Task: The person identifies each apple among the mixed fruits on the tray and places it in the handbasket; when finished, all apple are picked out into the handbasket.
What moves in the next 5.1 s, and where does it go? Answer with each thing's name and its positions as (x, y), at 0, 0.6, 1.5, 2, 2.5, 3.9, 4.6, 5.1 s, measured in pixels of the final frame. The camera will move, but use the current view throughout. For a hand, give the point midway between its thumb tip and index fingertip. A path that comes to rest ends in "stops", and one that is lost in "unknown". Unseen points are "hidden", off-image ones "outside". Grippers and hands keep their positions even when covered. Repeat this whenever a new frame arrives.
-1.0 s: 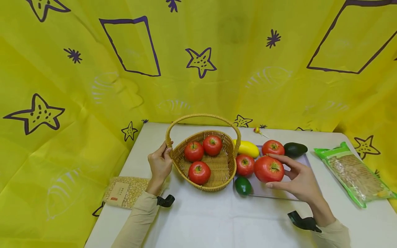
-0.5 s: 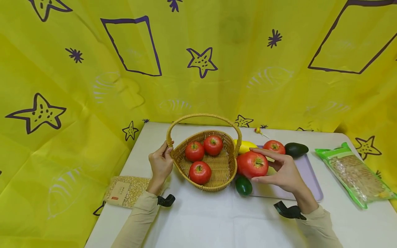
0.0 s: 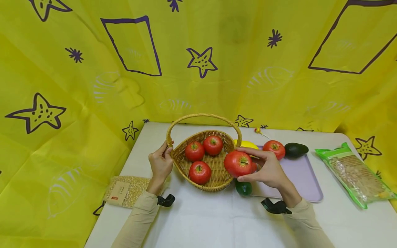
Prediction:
red apple: (239, 164) (223, 163) (218, 165) (219, 167) (219, 169) stops
right hand: (241, 164) (224, 164) (219, 165) (219, 167) stops

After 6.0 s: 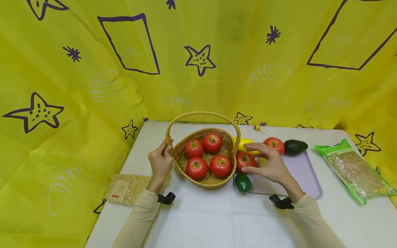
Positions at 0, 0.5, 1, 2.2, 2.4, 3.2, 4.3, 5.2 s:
red apple: (245, 162) (245, 162) (245, 161) (245, 159) (247, 158) (252, 153) (234, 155) (201, 150)
right hand: (247, 158) (247, 159) (244, 162) (244, 160) (245, 159) (253, 152) (238, 153) (204, 149)

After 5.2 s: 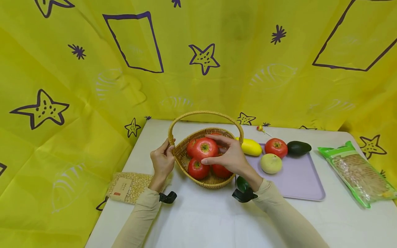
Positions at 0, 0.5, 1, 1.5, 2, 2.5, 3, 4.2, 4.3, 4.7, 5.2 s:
red apple: (205, 149) (194, 147) (190, 146) (185, 152) stops
right hand: (207, 149) (196, 145) (191, 144) (186, 150) (186, 150) (186, 150) (187, 151) (225, 160) (232, 160) (267, 152) (287, 145)

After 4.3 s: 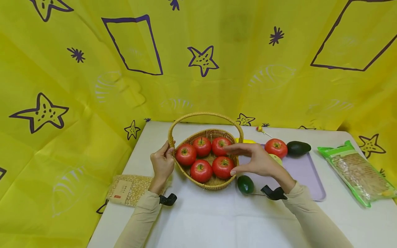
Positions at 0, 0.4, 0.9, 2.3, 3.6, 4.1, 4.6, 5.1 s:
red apple: (276, 149) (276, 149) (276, 149) (276, 148) (265, 146) (251, 157) (234, 159) (218, 157)
right hand: (232, 161) (267, 153) (287, 145) (280, 148) (271, 145) (257, 157) (239, 159) (222, 155)

